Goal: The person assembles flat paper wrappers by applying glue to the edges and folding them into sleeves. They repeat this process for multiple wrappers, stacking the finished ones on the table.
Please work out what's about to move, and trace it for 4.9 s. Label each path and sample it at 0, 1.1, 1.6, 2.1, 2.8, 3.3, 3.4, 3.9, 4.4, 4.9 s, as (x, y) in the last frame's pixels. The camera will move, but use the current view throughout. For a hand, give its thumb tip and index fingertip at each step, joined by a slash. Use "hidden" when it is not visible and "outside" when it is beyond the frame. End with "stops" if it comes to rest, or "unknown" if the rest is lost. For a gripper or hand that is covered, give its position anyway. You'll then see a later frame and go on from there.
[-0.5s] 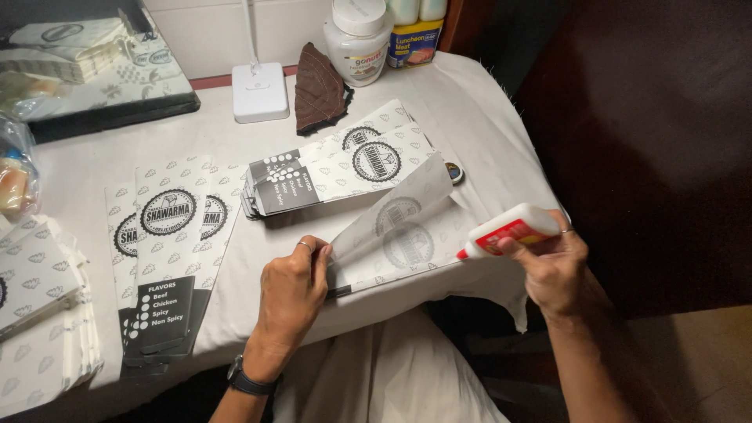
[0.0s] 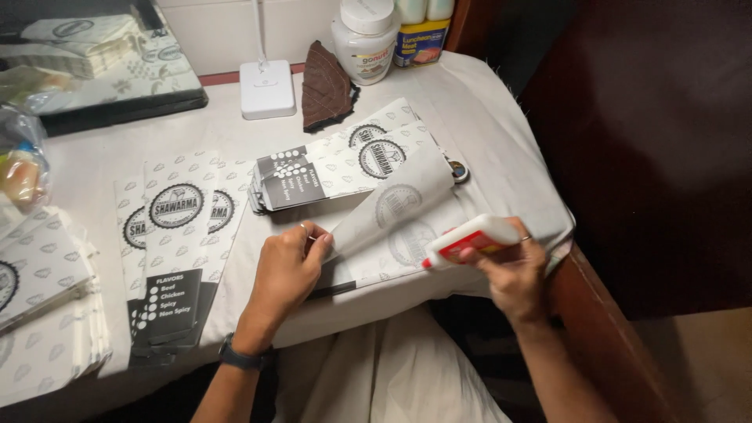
white glue bottle with red cap: (475, 241) (510, 201) stops
printed shawarma paper wrapper: (388, 229) (388, 242) (384, 247) (383, 245) (382, 244) (382, 244) (379, 242) (381, 245) (383, 245) (387, 239)
left hand: (330, 238)/(327, 244) (341, 292)/(338, 273) (333, 293)/(334, 283) (332, 290)/(333, 285) (330, 289)/(333, 284) (334, 302)/(336, 284) (334, 301)/(335, 283) (332, 297)/(332, 285) (348, 287)/(344, 279) (344, 315)/(347, 286)
right hand: (461, 256)/(489, 231) (503, 190)/(520, 168) (441, 260)/(434, 255) (438, 260)/(435, 255) (428, 266)/(422, 258) (425, 265)/(419, 262) (402, 275)/(392, 257) (450, 285)/(449, 248) (450, 254)/(451, 251) (337, 331)/(331, 269)

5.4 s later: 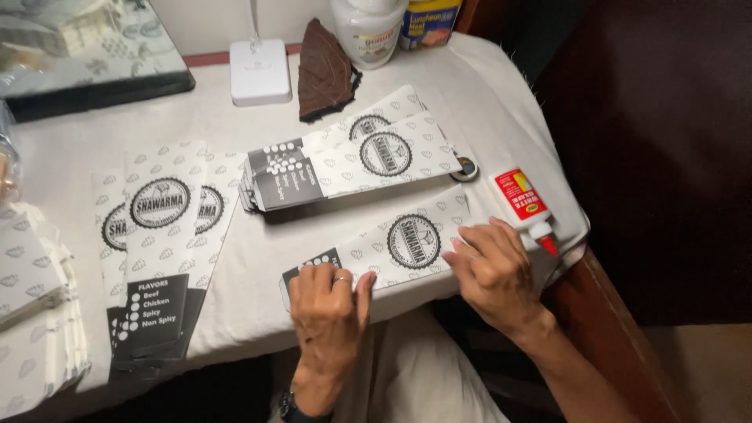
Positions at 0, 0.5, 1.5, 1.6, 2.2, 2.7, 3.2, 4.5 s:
white glue bottle with red cap: (524, 203) (524, 203) (524, 203) (524, 203) (524, 203) (524, 203) (524, 203) (501, 239)
printed shawarma paper wrapper: (385, 250) (382, 252) (382, 254) (385, 252) (385, 257) (379, 273) (169, 244) (172, 253)
printed shawarma paper wrapper: (355, 163) (355, 163) (355, 163) (355, 163) (354, 167) (361, 162) (383, 255) (398, 245)
left hand: (372, 272)/(347, 288) (363, 275)/(342, 234) (400, 308)/(356, 240) (399, 301)/(377, 246) (376, 281)/(368, 279) (349, 290)/(358, 279) (133, 252)/(112, 236) (360, 246)/(352, 247)
right hand: (446, 253)/(456, 248) (418, 246)/(423, 199) (465, 195)/(451, 191) (424, 193)/(423, 170) (401, 177)/(388, 164) (443, 163)/(433, 159) (436, 263)/(432, 252) (482, 259)/(516, 232)

